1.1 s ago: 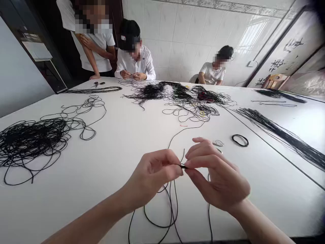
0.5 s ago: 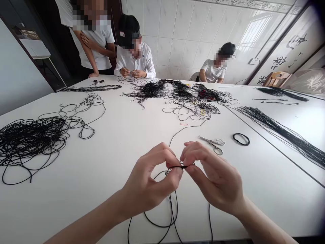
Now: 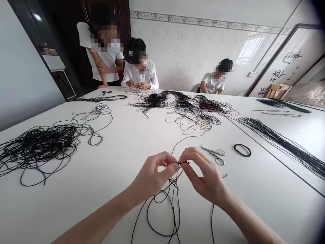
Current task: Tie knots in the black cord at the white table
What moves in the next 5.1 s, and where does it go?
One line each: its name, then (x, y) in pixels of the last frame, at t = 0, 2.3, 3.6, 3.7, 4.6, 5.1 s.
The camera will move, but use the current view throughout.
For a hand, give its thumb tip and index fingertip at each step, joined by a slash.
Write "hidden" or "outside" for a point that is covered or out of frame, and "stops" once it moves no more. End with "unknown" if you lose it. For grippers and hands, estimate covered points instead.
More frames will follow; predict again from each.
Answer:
thin black knotted cord: (172, 184) hidden (171, 161) (171, 161) (168, 160) (171, 159)
right hand: (184, 164)/(182, 166) (229, 126)/(231, 124) (177, 161)/(176, 165) (176, 161)/(175, 165) (176, 161)/(175, 166) (178, 161)/(177, 164)

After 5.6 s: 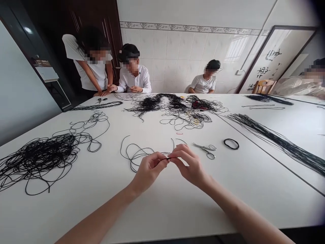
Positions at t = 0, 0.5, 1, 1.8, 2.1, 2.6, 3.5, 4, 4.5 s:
thin black knotted cord: (168, 158) (166, 158) (166, 158) (164, 154) (164, 154) (164, 154) (161, 153) (162, 153) (162, 149)
left hand: (167, 159)/(165, 167) (166, 158)/(165, 165) (167, 159)/(166, 165) (165, 155)/(166, 162) (164, 154)/(163, 162) (163, 156)/(164, 160) (162, 152)/(161, 162) (161, 154)/(161, 163) (168, 149)/(166, 154)
right hand: (172, 156)/(169, 159) (171, 157)/(170, 161) (171, 157)/(170, 160) (165, 161)/(172, 171) (163, 166)/(172, 173) (169, 155)/(166, 153) (162, 164)/(165, 169) (164, 168)/(171, 174) (169, 145)/(166, 151)

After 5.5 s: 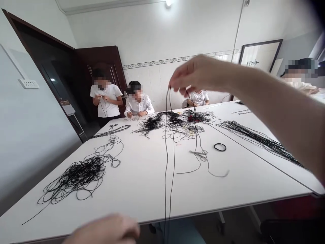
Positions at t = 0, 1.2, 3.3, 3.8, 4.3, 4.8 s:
thin black knotted cord: (172, 129) (168, 163) (151, 161) (168, 160) (173, 174) (169, 164)
right hand: (170, 87)/(169, 91) (165, 150)/(170, 161) (212, 183)/(217, 193) (180, 155)/(178, 152) (174, 151)/(174, 158) (168, 134)/(170, 142)

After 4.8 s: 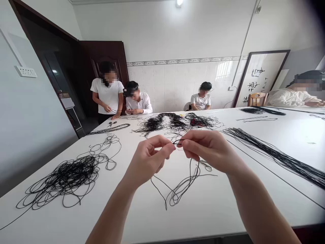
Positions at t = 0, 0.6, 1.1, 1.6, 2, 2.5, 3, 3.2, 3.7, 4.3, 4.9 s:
thin black knotted cord: (180, 183) (170, 160) (169, 164) (176, 170) (178, 170) (177, 166) (178, 170) (177, 167) (176, 170) (174, 166) (160, 163)
left hand: (174, 144)/(170, 154) (163, 135)/(161, 140) (167, 140)/(165, 144) (162, 132)/(162, 141) (176, 144)/(176, 148) (174, 143)/(173, 149) (178, 150)/(176, 156) (173, 141)/(171, 147) (173, 140)/(174, 146) (170, 138)/(171, 146) (149, 128)/(150, 131)
right hand: (180, 143)/(180, 152) (183, 126)/(180, 127) (172, 138)/(170, 142) (180, 144)/(180, 148) (184, 142)/(180, 144) (187, 135)/(187, 134) (179, 141)/(179, 144) (177, 138)/(174, 144) (174, 140)/(175, 148) (179, 139)/(179, 142) unknown

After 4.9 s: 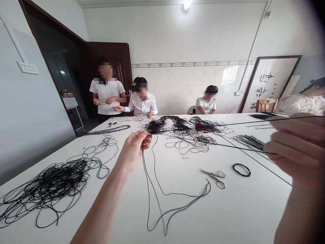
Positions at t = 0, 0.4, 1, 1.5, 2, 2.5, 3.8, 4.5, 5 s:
thin black knotted cord: (160, 180) (168, 181) (181, 182) (178, 178) (177, 182) (172, 188) (185, 195) (187, 191) (181, 190)
left hand: (149, 131)/(149, 135) (157, 134)/(159, 139) (172, 142)/(174, 152) (168, 141)/(171, 147) (172, 143)/(171, 151) (175, 142)/(173, 148) (187, 161)/(184, 168) (189, 154)/(188, 162) (180, 145)/(184, 159)

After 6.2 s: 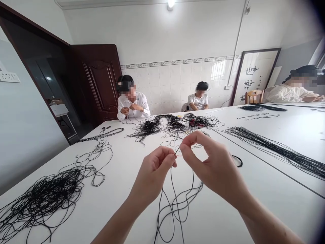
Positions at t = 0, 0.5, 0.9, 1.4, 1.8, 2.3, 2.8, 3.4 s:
left hand: (174, 153)/(176, 161) (165, 147)/(168, 154) (158, 149)/(179, 156) (171, 157)/(172, 169) (170, 155)/(166, 167) (169, 154)/(170, 167) (168, 153)/(167, 164) (174, 162)/(170, 173)
right hand: (184, 145)/(186, 153) (172, 156)/(171, 163) (178, 152)/(181, 162) (180, 156)/(181, 165) (181, 155)/(182, 152) (175, 167)/(172, 175) (184, 161)/(189, 156) (184, 159)/(184, 163)

